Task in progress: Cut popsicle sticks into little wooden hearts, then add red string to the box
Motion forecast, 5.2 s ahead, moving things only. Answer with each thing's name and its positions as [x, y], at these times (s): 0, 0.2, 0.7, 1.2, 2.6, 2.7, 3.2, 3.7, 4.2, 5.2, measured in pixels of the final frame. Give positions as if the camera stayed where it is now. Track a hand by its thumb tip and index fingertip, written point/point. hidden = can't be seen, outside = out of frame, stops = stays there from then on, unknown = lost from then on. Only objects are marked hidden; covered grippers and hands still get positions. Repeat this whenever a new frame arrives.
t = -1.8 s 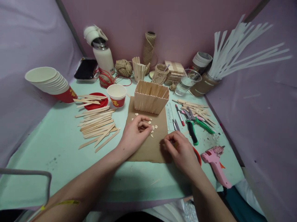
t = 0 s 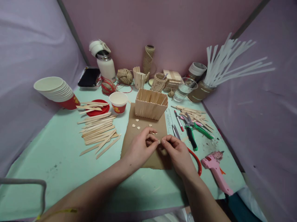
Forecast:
small wooden heart: [159, 142] [159, 142] [154, 135] [153, 133] [152, 133] [152, 133] [153, 134] [160, 145] stops
left hand: [158, 142]/[157, 134] [157, 142]/[157, 134] [155, 136]/[153, 129] [153, 133]/[151, 127] [152, 133]/[151, 128] [152, 134]/[151, 128] [153, 134]/[151, 128] [159, 144]/[163, 137] [160, 145]/[161, 137] [162, 143]/[161, 136]
right hand: [161, 139]/[162, 143] [161, 139]/[162, 144] [166, 138]/[165, 141] [166, 133]/[165, 137] [166, 132]/[165, 134] [165, 132]/[164, 135] [162, 132]/[162, 136] [162, 133]/[162, 136] [161, 135]/[160, 137] [164, 134]/[163, 135]

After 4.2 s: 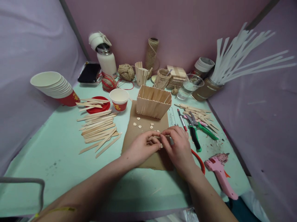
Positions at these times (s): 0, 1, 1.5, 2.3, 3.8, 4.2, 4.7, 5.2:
small wooden heart: [161, 146] [163, 145] [163, 146] [161, 142] [160, 140] [162, 138] stops
left hand: [162, 146]/[164, 137] [164, 144]/[163, 136] [165, 145]/[164, 137] [163, 141]/[163, 134] [162, 140]/[161, 136] [160, 138]/[159, 132] [160, 139]/[159, 133] [158, 138]/[158, 134]

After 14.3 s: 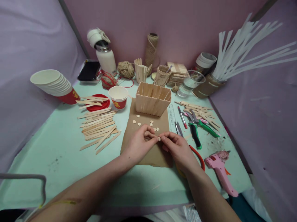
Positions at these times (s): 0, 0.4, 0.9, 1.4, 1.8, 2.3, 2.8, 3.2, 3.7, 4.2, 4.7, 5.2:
right hand: [160, 135]/[159, 139] [160, 135]/[160, 140] [160, 134]/[161, 141] [160, 134]/[161, 141] [160, 135]/[161, 140] [161, 135]/[162, 141] [161, 136]/[162, 141] [162, 136]/[162, 141] [163, 137]/[162, 142] [161, 137]/[161, 143] stops

